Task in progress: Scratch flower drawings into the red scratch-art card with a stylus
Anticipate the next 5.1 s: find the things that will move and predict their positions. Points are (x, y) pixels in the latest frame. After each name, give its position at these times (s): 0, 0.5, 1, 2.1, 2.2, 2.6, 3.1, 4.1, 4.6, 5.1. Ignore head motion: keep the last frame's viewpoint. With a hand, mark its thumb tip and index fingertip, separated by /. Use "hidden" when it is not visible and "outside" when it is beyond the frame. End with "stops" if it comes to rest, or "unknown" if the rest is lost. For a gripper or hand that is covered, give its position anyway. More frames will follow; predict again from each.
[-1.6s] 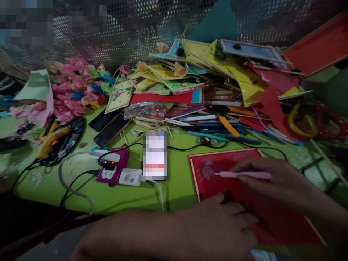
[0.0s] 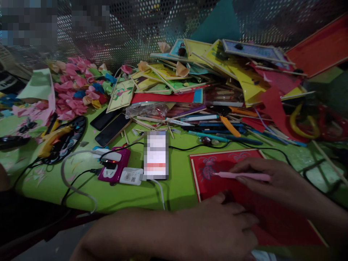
pink stylus pen: (242, 175) (240, 176) (241, 177) (242, 176) (244, 176) (243, 175) (246, 173) (245, 169) (244, 171) (243, 172)
right hand: (237, 177)/(230, 175) (235, 178)/(229, 175) (236, 178)/(230, 176) (237, 178)/(231, 175) (238, 176)/(233, 175) (237, 175)/(232, 174) (239, 173)/(235, 171) (239, 170)/(236, 167) (236, 171)/(234, 172) (235, 171)/(233, 172)

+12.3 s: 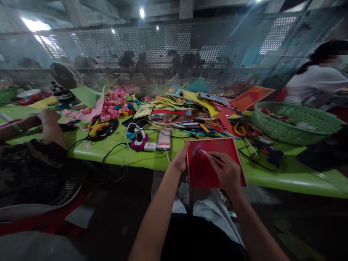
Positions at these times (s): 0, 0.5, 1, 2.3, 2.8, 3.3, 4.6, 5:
pink stylus pen: (211, 157) (210, 157) (211, 157) (210, 156) (210, 157) (211, 157) (234, 148) (215, 140)
right hand: (210, 158)/(207, 154) (209, 157)/(207, 154) (210, 157)/(207, 154) (209, 157)/(207, 154) (209, 157)/(207, 154) (208, 157)/(206, 154) (223, 148)/(223, 140) (216, 136)/(212, 141)

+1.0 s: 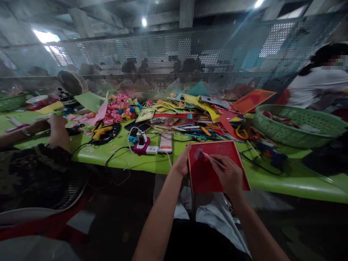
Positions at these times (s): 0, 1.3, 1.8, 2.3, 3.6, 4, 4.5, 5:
pink stylus pen: (213, 160) (212, 160) (212, 160) (212, 160) (236, 151) (216, 144) (210, 137) (205, 142)
red scratch-art card: (217, 167) (216, 166) (217, 166) (217, 166) hidden (212, 166) (210, 159) (209, 158)
right hand: (212, 160)/(209, 157) (211, 160)/(209, 157) (210, 160)/(208, 157) (210, 160)/(208, 157) (225, 151)/(224, 143) (217, 140)/(214, 144) (206, 137)/(205, 139) (199, 142)/(202, 145)

